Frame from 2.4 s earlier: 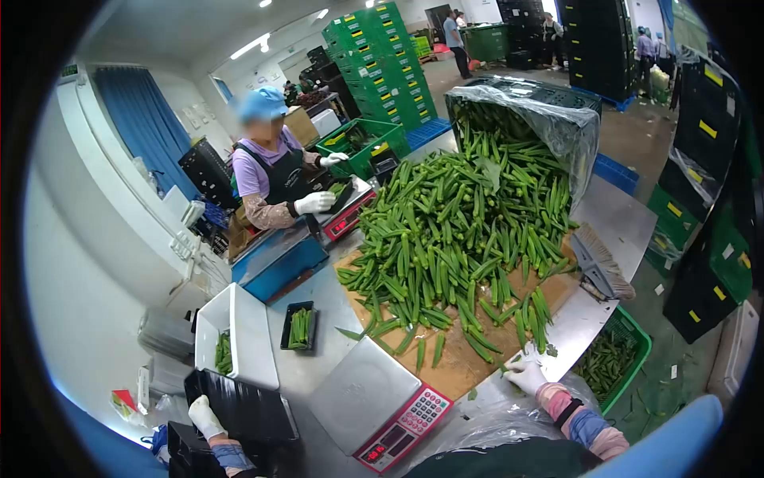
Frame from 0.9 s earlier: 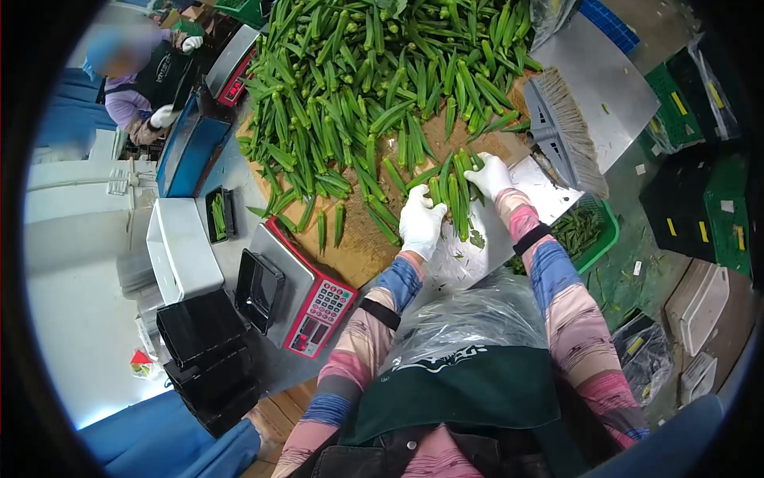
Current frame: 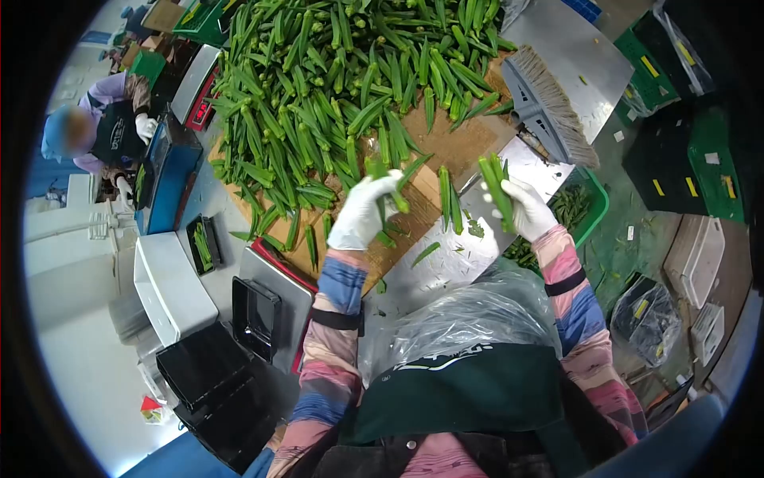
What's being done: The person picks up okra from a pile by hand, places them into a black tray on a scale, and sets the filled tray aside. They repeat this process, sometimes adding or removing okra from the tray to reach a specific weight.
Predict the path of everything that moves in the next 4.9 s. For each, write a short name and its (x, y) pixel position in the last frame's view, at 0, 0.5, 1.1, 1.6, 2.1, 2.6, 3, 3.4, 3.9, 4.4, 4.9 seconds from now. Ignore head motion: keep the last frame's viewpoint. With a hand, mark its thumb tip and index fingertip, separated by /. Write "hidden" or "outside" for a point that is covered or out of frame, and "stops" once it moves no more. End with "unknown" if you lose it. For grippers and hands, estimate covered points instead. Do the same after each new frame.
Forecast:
bunch of okra: (497, 191) (456, 203) (380, 209) (350, 222) (398, 144) (415, 115) (376, 222) (354, 257) (242, 344) stops
left hand: (392, 179)/(400, 176) (409, 183)/(398, 171) (379, 228)/(358, 223) (335, 237)/(321, 232) (314, 242)/(299, 237) (327, 236)/(325, 224) (314, 245)/(349, 216) (288, 291)/(328, 250) (223, 377)/(218, 349) (252, 425)/(254, 414) (238, 382)/(239, 372)
right hand: (500, 183)/(487, 178) (455, 216)/(465, 194) (392, 221)/(399, 195) (378, 222)/(376, 212) (393, 164)/(408, 137) (404, 136)/(412, 120) (392, 216)/(378, 202) (359, 244)/(350, 236) (214, 352)/(221, 334) (298, 237)/(300, 234) (449, 199)/(441, 197)

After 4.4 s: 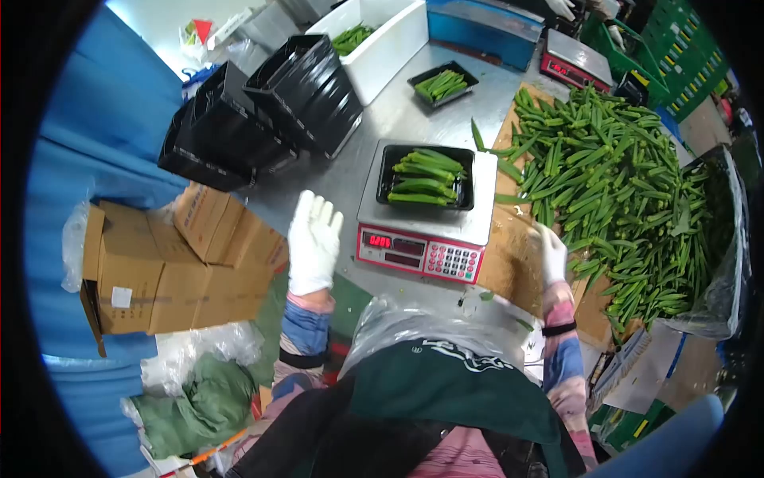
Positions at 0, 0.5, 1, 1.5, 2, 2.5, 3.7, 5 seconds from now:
black plastic tray: (426, 177) (426, 177) (426, 177) (426, 177) (427, 179) (428, 122) (436, 93) (436, 93)
black plastic tray: hidden hidden hidden hidden hidden hidden (316, 94) (439, 182)
bunch of okra: (425, 177) (425, 177) (425, 177) (425, 177) (426, 180) (427, 123) (436, 92) (436, 92)
small okra pod: hidden hidden (432, 160) (502, 264) (534, 313) (537, 307) (536, 308) (547, 322)
left hand: (302, 199)/(312, 196) (355, 168)/(354, 162) (421, 170)/(421, 156) (486, 267)/(485, 254) (391, 184)/(382, 168) (392, 128)/(397, 128) (293, 66)/(287, 75) (488, 205)/(499, 188)
right hand: (542, 228)/(534, 223) (565, 327)/(560, 320) (552, 302)/(547, 296) (514, 266)/(500, 251) (534, 296)/(525, 289) (528, 295)/(521, 286) (526, 297)/(520, 290) (537, 312)/(534, 306)

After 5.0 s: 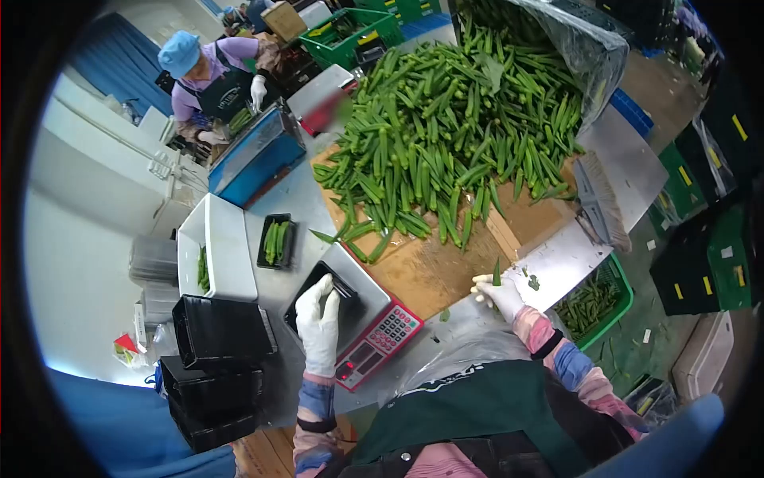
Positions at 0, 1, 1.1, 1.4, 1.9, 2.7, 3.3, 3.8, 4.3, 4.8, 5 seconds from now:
small okra pod: (497, 276) hidden hidden hidden (550, 207) (561, 236) hidden hidden hidden hidden hidden
bunch of okra: hidden (443, 178) (447, 179) (460, 212) (460, 277) (460, 277) (460, 277) (444, 296) (445, 290) (443, 295) (419, 285)
left hand: (334, 297)/(327, 281) (449, 146)/(442, 148) (456, 148)/(448, 148) (465, 173)/(453, 169) (437, 285)/(423, 282) (428, 268)/(417, 256) (424, 290)/(420, 284) (451, 301)/(441, 300) (460, 290)/(450, 294) (456, 295)/(446, 293) (434, 275)/(431, 275)
right hand: (479, 282)/(475, 280) (459, 157)/(469, 166) (460, 155)/(466, 167) (469, 180)/(463, 191) (539, 210)/(542, 202) (553, 216)/(545, 215) (515, 246)/(519, 237) (517, 284)/(517, 274) (492, 298)/(496, 283) (527, 231)/(537, 215) (538, 225)/(544, 209)

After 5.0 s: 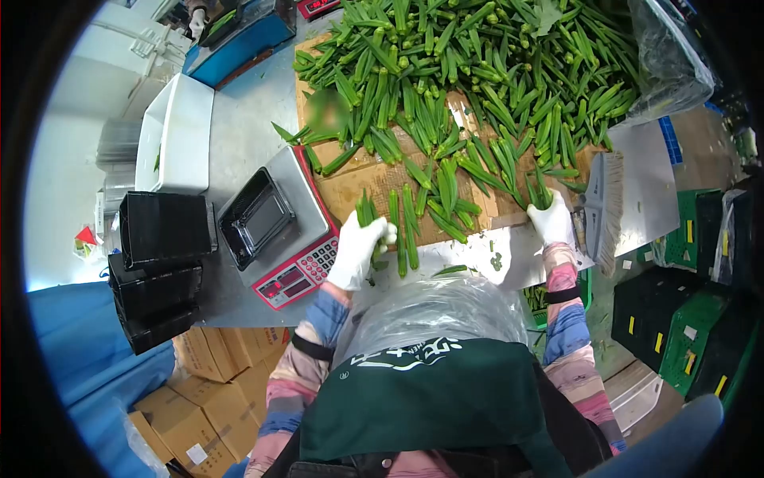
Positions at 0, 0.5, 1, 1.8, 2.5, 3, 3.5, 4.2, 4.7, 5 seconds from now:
bunch of okra: (370, 219) (389, 161) (382, 201) (377, 234) (354, 241) (245, 217) (272, 220) stops
left hand: (384, 221)/(381, 218) (410, 171)/(401, 170) (395, 210)/(382, 204) (384, 244)/(386, 237) (332, 278)/(333, 239) (219, 230)/(225, 204) (190, 259)/(192, 248) (236, 250)/(235, 243) (249, 251)/(250, 243) (250, 251)/(251, 243)
right hand: (528, 203)/(542, 188) (492, 188)/(506, 171) (447, 186)/(457, 166) (436, 186)/(461, 164) (350, 258)/(357, 234) (235, 232)/(239, 218) (437, 239)/(432, 229) (409, 241)/(403, 234) (423, 250)/(431, 251) (398, 266)/(414, 264)

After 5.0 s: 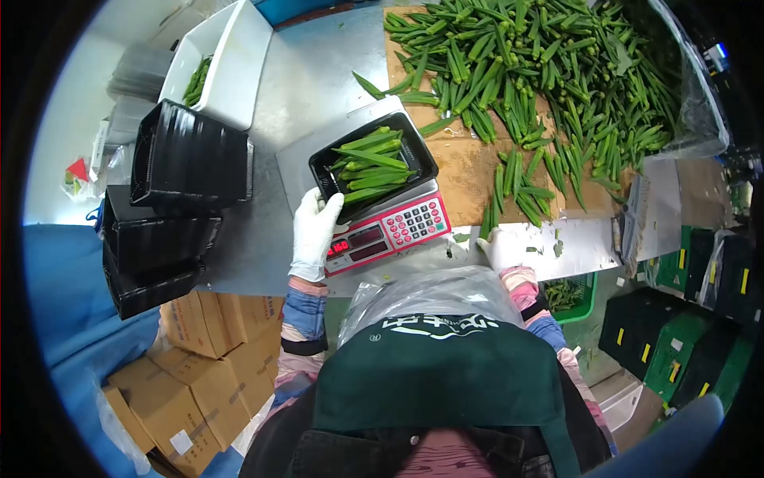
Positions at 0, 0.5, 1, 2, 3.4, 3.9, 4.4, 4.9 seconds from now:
black plastic tray: (372, 167) (372, 167) (362, 143) (304, 60) stops
black plastic tray: hidden hidden hidden (183, 162) (323, 173) stops
bunch of okra: (371, 166) (371, 166) (363, 146) (304, 59) stops
long okra pod: (486, 223) (402, 178) (350, 137) hidden hidden hidden hidden hidden
left hand: (340, 196)/(337, 188) (343, 204)/(338, 203) (321, 177)/(332, 179) (149, 168)/(144, 163) (455, 165)/(456, 154) (519, 158)/(511, 160) (526, 166)/(513, 160) (501, 225)/(505, 221)
right hand: (478, 241)/(493, 241) (440, 189)/(449, 179) (487, 226)/(487, 220) (480, 221)/(481, 210) (563, 211)/(560, 211) (557, 179)/(564, 175) (537, 203)/(539, 189) (535, 204)/(542, 190)

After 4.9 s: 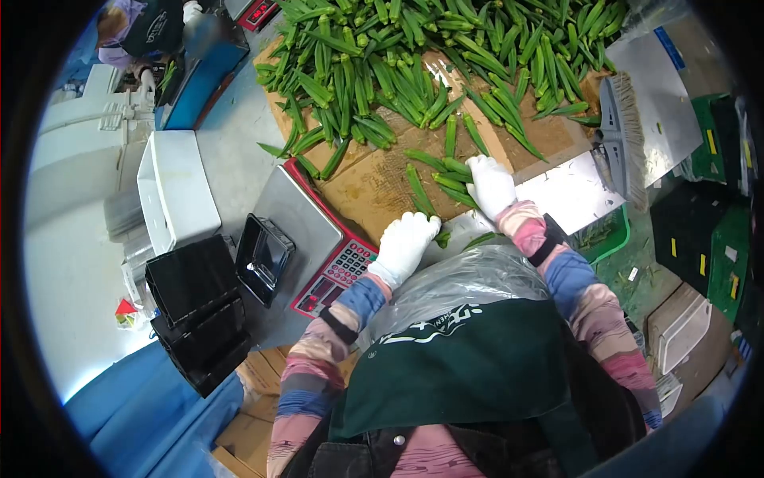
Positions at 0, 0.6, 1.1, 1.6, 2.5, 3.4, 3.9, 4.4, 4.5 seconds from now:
bunch of okra: (448, 197) (450, 202) (455, 143) (523, 146) (476, 116) (509, 179) (498, 205) (441, 221) (428, 226)
left hand: (425, 237)/(430, 229) (423, 205)/(428, 197) (426, 160)/(431, 149) (453, 195)/(457, 185) (439, 210)/(439, 196) (456, 224)/(458, 220) (449, 217)/(451, 212) (431, 252)/(440, 230) (406, 252)/(419, 232)
right hand: (469, 186)/(471, 166) (479, 207)/(477, 198) (473, 143)/(478, 124) (534, 155)/(537, 134) (471, 140)/(484, 118) (508, 192)/(494, 172) (494, 233)/(483, 213) (443, 245)/(449, 212) (437, 240)/(436, 212)

